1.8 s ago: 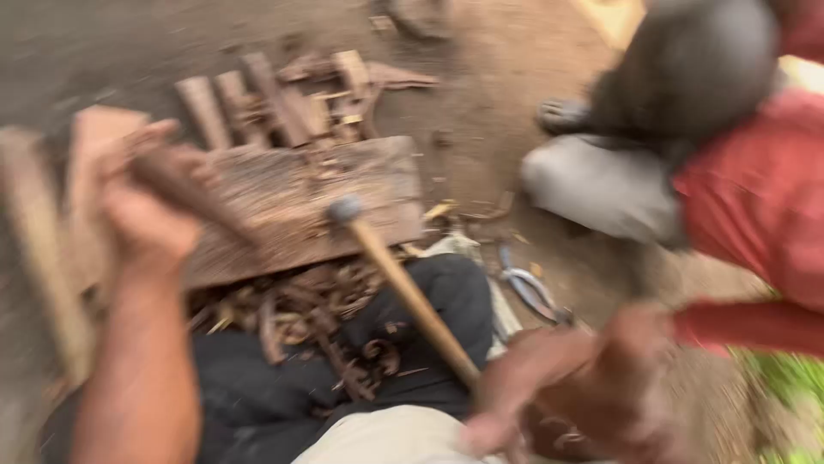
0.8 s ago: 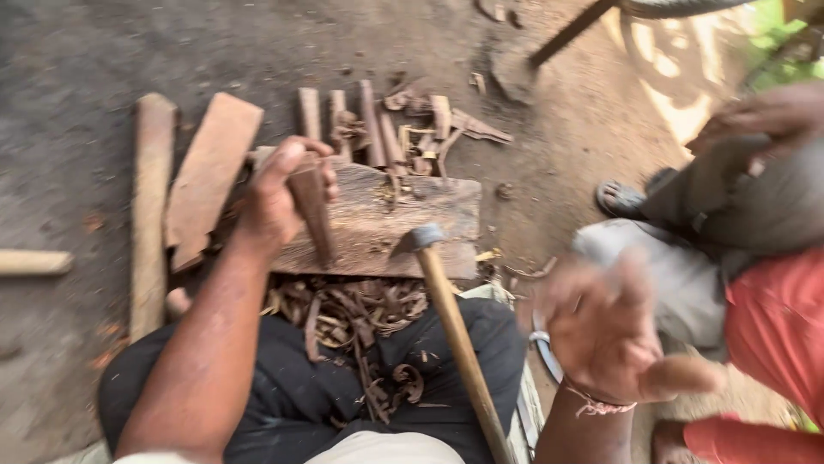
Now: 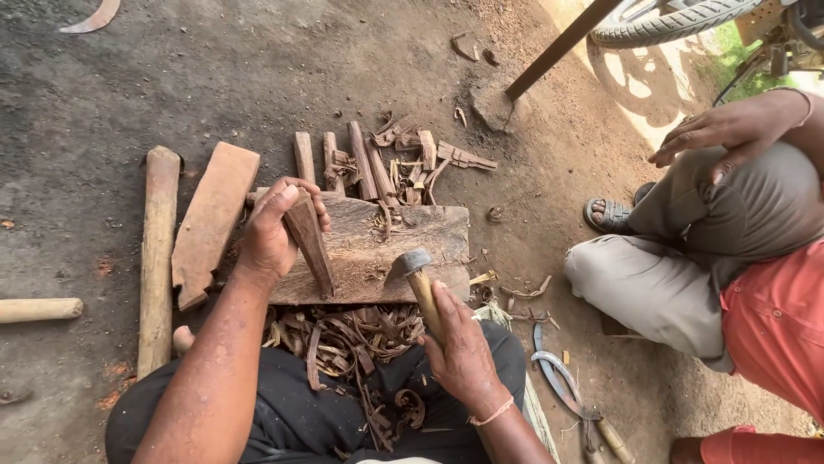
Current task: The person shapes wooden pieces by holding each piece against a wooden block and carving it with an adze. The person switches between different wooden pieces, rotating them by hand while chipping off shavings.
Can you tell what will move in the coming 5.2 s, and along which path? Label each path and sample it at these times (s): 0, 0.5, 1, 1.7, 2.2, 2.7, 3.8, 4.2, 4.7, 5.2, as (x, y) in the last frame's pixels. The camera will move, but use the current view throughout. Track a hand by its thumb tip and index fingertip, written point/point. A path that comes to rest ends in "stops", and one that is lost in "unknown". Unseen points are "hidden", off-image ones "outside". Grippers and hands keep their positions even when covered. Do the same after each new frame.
adze with wooden handle: (434, 320) (435, 324) (435, 324) (435, 325) (434, 325) (434, 325) (435, 294) (441, 284) (438, 287) (432, 277)
left hand: (294, 192)/(312, 191) (298, 200)/(315, 201) (299, 193)/(320, 195) (295, 191)/(316, 194) (292, 191)/(315, 196) (289, 192)/(313, 198) (311, 205)/(329, 210) (315, 206)/(331, 212) (308, 210)/(324, 215) (305, 205)/(321, 210)
right hand: (423, 341)/(438, 282) (424, 340)/(439, 281) (417, 342)/(442, 280) (412, 346)/(441, 279) (410, 346)/(439, 280) (412, 344)/(440, 280) (428, 330)/(447, 238) (434, 312)/(462, 224) (433, 314)/(453, 229) (423, 311)/(450, 225)

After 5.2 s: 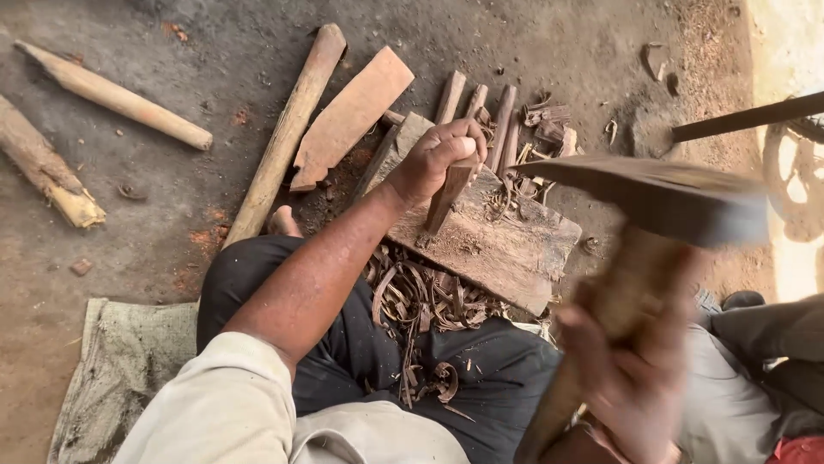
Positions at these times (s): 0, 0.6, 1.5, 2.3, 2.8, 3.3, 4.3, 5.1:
dark brown tapered wooden piece: (447, 195) (449, 194) (445, 186) (440, 179) (429, 184) (442, 185) stops
adze with wooden handle: (623, 296) (628, 303) (544, 292) (474, 299) (476, 304) (558, 291) (571, 283) (518, 281)
left hand: (470, 148)/(478, 160) (470, 144)/(479, 155) (458, 129)/(466, 144) (445, 119)/(462, 135) (430, 119)/(447, 131) (455, 136)/(466, 156) (471, 154)/(468, 167) (468, 141)/(476, 162)
right hand: (561, 314)/(663, 254) (557, 325)/(643, 265) (514, 304)/(564, 235) (466, 306)/(476, 234) (467, 307)/(471, 250) (521, 325)/(585, 256) (531, 313)/(598, 246) (509, 304)/(554, 239)

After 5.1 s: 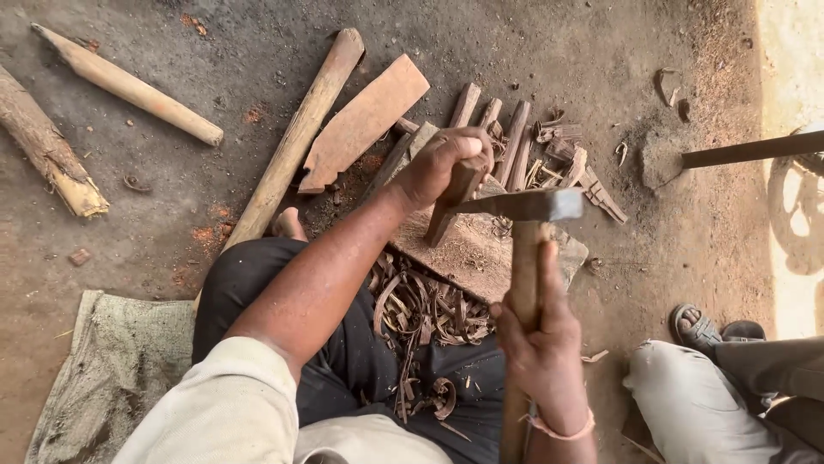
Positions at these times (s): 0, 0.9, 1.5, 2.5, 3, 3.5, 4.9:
dark brown tapered wooden piece: (452, 201) (456, 204) (455, 195) (450, 180) (436, 181) (456, 185) (452, 180)
adze with wooden handle: (525, 294) (531, 309) (488, 312) (479, 290) (462, 285) (523, 306) (489, 317)
left hand: (480, 154)/(486, 175) (478, 151)/(483, 172) (475, 143)/(480, 164) (462, 111)/(469, 137) (441, 117)/(449, 137) (481, 141)/(484, 153) (469, 108)/(488, 139)
right hand: (513, 316)/(564, 254) (516, 327)/(569, 263) (477, 326)/(500, 261) (464, 303)/(474, 251) (450, 299)/(466, 237) (495, 325)/(543, 261) (469, 329)/(508, 266)

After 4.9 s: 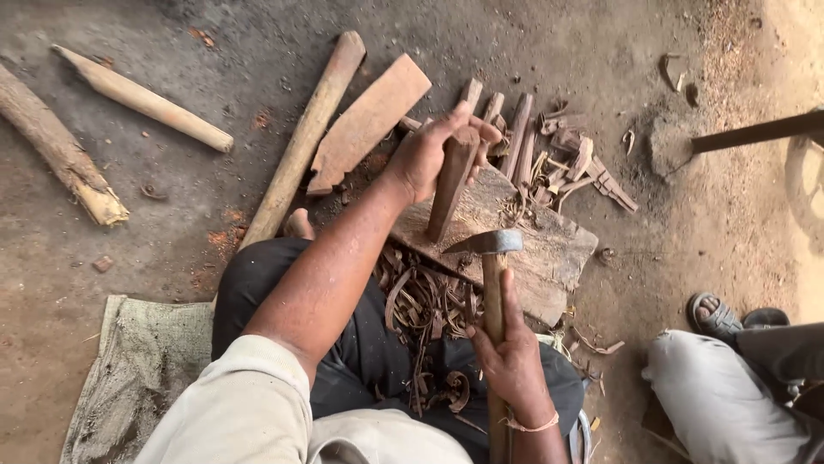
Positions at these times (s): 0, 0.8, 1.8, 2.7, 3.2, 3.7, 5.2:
dark brown tapered wooden piece: (451, 183) (451, 202) (454, 210) (451, 203) (452, 199) stops
adze with wooden handle: (494, 320) (562, 286) (497, 309) (507, 290) (500, 296) (486, 303) (634, 313)
left hand: (464, 111)/(485, 140) (477, 152)/(484, 164) (476, 157)/(480, 168) (477, 147)/(480, 161) (474, 144)/(480, 157) (467, 142)/(475, 156) (473, 143)/(470, 168)
right hand: (475, 332)/(512, 268) (527, 320)/(598, 246) (497, 320)/(518, 252) (508, 308)/(538, 248) (523, 325)/(550, 271) (482, 319)/(500, 256) (567, 333)/(677, 269)

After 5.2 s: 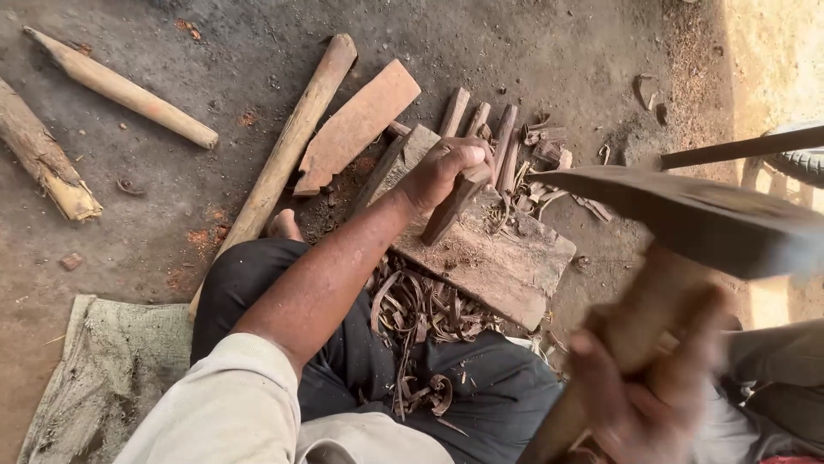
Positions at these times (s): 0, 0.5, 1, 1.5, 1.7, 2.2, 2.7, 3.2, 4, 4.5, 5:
adze with wooden handle: (633, 322) (556, 312) (609, 313) (586, 309) (525, 304) (517, 309) (511, 311) (520, 304) (564, 296) (550, 299) (540, 294)
left hand: (478, 154)/(473, 178) (479, 146)/(476, 171) (479, 148)/(486, 173) (472, 145)/(483, 170) (472, 142)/(481, 167) (466, 135)/(480, 161) (467, 129)/(481, 153) (474, 136)/(476, 165) (471, 148)/(479, 172) (466, 147)/(477, 172) (467, 139)/(482, 165)
right hand: (569, 339)/(676, 282) (525, 332)/(585, 268) (552, 335)/(641, 280) (540, 328)/(614, 267) (506, 323)/(552, 261) (494, 323)/(532, 262) (495, 331)/(544, 276) (500, 321)/(540, 259) (539, 323)/(619, 265) (526, 318)/(597, 254) (519, 318)/(582, 257)

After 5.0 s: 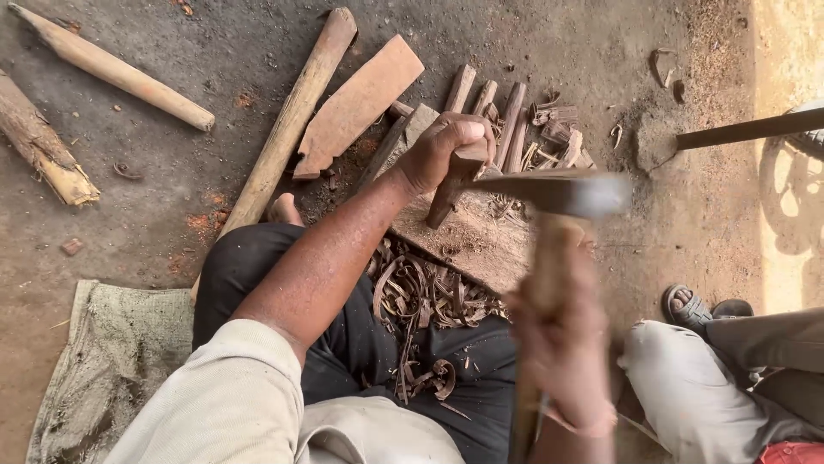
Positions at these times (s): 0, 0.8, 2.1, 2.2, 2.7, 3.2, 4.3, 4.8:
dark brown tapered wooden piece: (452, 184) (456, 189) (454, 182) (454, 183) (454, 180) (458, 175) (412, 127) (413, 123)
adze with wooden handle: (546, 286) (522, 289) (609, 306) (522, 297) (520, 304) (486, 309) (479, 307) (479, 307)
left hand: (473, 125)/(488, 152) (477, 133)/(490, 152) (465, 125)/(481, 146) (464, 127)/(480, 147) (464, 121)/(481, 143) (470, 102)/(485, 135) (410, 68)/(421, 96) (406, 83)/(410, 110)
right hand: (524, 310)/(591, 249) (503, 305)/(551, 235) (555, 331)/(640, 283) (516, 319)/(557, 263) (493, 319)/(541, 263) (462, 308)/(504, 254) outside outside

